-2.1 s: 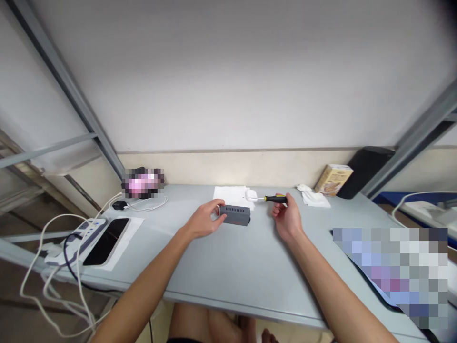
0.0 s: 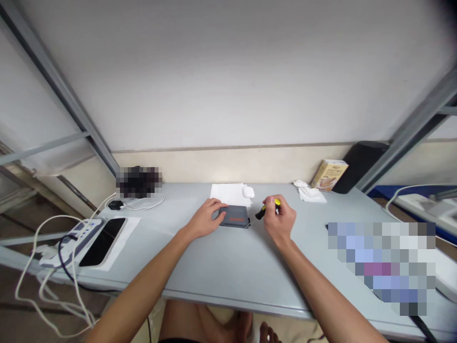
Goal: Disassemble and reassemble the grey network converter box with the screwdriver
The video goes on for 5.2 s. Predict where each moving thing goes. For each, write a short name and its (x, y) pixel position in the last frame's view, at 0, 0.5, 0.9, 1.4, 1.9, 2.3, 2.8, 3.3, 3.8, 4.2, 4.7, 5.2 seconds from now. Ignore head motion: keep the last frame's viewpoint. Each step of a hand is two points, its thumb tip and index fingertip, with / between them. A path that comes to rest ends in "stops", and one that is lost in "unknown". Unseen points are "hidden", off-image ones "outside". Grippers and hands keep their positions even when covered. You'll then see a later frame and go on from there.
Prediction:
black and yellow screwdriver: (262, 212) (263, 213) (262, 213) (262, 209) (268, 212) (266, 214) (259, 208) (254, 210) (243, 213) (245, 214) (246, 212) (254, 203)
left hand: (224, 213)/(230, 207) (224, 213)/(230, 208) (225, 213)/(230, 209) (238, 231)/(241, 224) (236, 225)/(238, 223) (233, 221)/(237, 222) (238, 232)/(241, 223) (224, 208)/(223, 212) (224, 209)/(224, 213) (225, 210)/(223, 213) (223, 207)/(224, 213) (227, 210)/(229, 215)
right hand: (268, 198)/(265, 207) (270, 198)/(265, 207) (271, 198)/(266, 206) (277, 193)/(267, 201) (278, 196)/(272, 204) (276, 199)/(269, 207) (272, 192)/(264, 200) (263, 195)/(258, 202) (246, 204)/(243, 211) (248, 204)/(245, 212) (254, 199)/(249, 207) (267, 189)/(259, 198)

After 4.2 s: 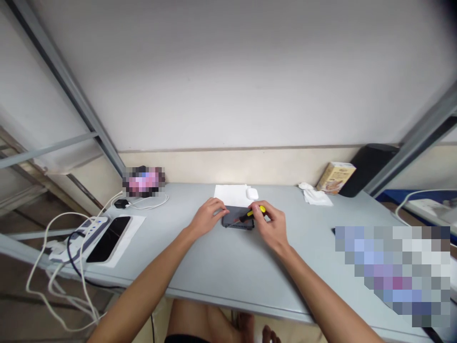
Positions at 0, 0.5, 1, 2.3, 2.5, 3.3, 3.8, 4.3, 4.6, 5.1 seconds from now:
black and yellow screwdriver: (248, 215) (250, 213) (258, 205) (266, 204) (267, 203) (268, 204) (265, 206) (261, 208) stops
grey network converter box (base with circuit board): (237, 218) (236, 218) (237, 217) (237, 218) (237, 218) (238, 225) (225, 230) stops
grey converter cover with red lettering: (237, 217) (237, 217) (238, 217) (237, 217) (237, 217) (238, 224) (225, 229) stops
left hand: (229, 211)/(227, 214) (227, 208)/(227, 213) (230, 211)/(232, 216) (226, 197)/(227, 196) (217, 187)/(221, 189) (232, 215)/(234, 206) (229, 210)/(234, 214) (235, 220)/(237, 219) stops
right hand: (252, 205)/(249, 213) (258, 201)/(253, 208) (272, 190)/(264, 199) (283, 190)/(274, 198) (284, 190)/(274, 198) (285, 190)/(276, 198) (281, 191)/(273, 199) (274, 192)/(268, 201) stops

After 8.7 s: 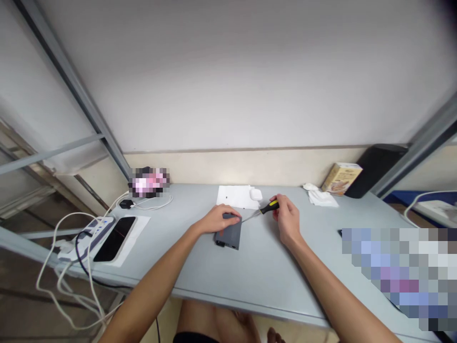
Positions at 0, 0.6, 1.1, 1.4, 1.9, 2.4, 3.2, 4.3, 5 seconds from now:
right hand: (277, 193)/(271, 202) (275, 193)/(270, 202) (275, 193)/(270, 202) (274, 193)/(269, 203) (284, 191)/(276, 199) (282, 192)/(275, 200) (264, 196)/(261, 208) stops

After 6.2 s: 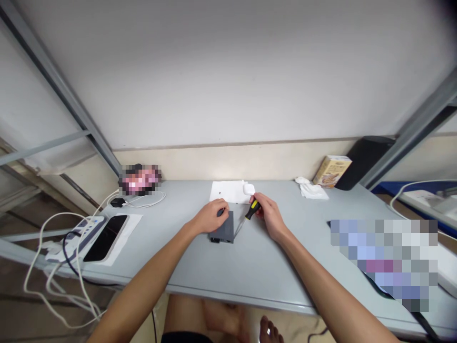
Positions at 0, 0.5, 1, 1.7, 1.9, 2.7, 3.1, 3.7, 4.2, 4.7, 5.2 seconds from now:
black and yellow screwdriver: (249, 213) (249, 214) (250, 214) (262, 198) (261, 198) (243, 197) (244, 196) (257, 200) (266, 216) (261, 218) (262, 210)
grey network converter box (base with circuit board): (222, 228) (221, 226) (221, 226) (221, 226) (221, 226) (221, 226) (221, 226) (221, 226) (227, 222) (237, 220) (244, 218)
grey converter cover with red lettering: (222, 227) (221, 225) (221, 225) (221, 225) (221, 225) (221, 225) (221, 225) (221, 225) (227, 222) (237, 219) (246, 217)
left hand: (226, 212)/(226, 217) (223, 201)/(224, 204) (213, 198)/(214, 199) (211, 194)/(216, 192) (213, 197)/(221, 193) (220, 198)/(223, 194) (217, 197)/(220, 196) (228, 213)/(231, 213) (225, 206)/(224, 210) (232, 233)/(237, 203) (243, 230)/(245, 208)
right hand: (254, 192)/(251, 204) (253, 193)/(250, 205) (254, 192)/(251, 205) (278, 186)/(269, 193) (276, 187)/(267, 193) (255, 191)/(248, 193) (257, 190)/(251, 192) (270, 185)/(262, 194) (261, 190)/(260, 205) (256, 191)/(258, 207) (274, 186)/(266, 200)

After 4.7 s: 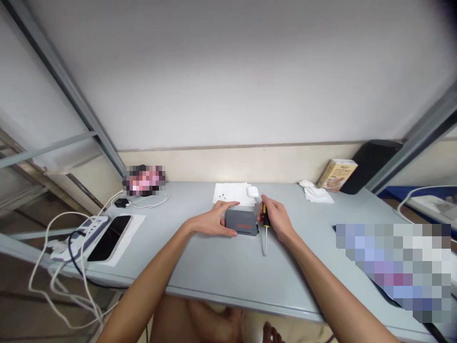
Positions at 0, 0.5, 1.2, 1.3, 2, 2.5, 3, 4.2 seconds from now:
black and yellow screwdriver: (266, 221) (267, 213) (259, 207) (258, 209) (265, 208) (273, 207) (278, 207) (259, 206)
grey converter cover with red lettering: (241, 221) (250, 220) (253, 222) (253, 221) (262, 221) (267, 220) (272, 220) (261, 223)
left hand: (236, 236)/(241, 205) (247, 232)/(248, 210) (243, 240)/(245, 202) (243, 239)/(245, 204) (236, 234)/(243, 207) (229, 232)/(239, 207) (221, 231)/(237, 209) (242, 232)/(246, 219)
right hand: (260, 193)/(262, 209) (278, 188)/(271, 203) (275, 192)/(264, 199) (272, 193)/(263, 200) (275, 193)/(269, 203) (285, 189)/(278, 200) (291, 188)/(282, 199) (264, 192)/(260, 198)

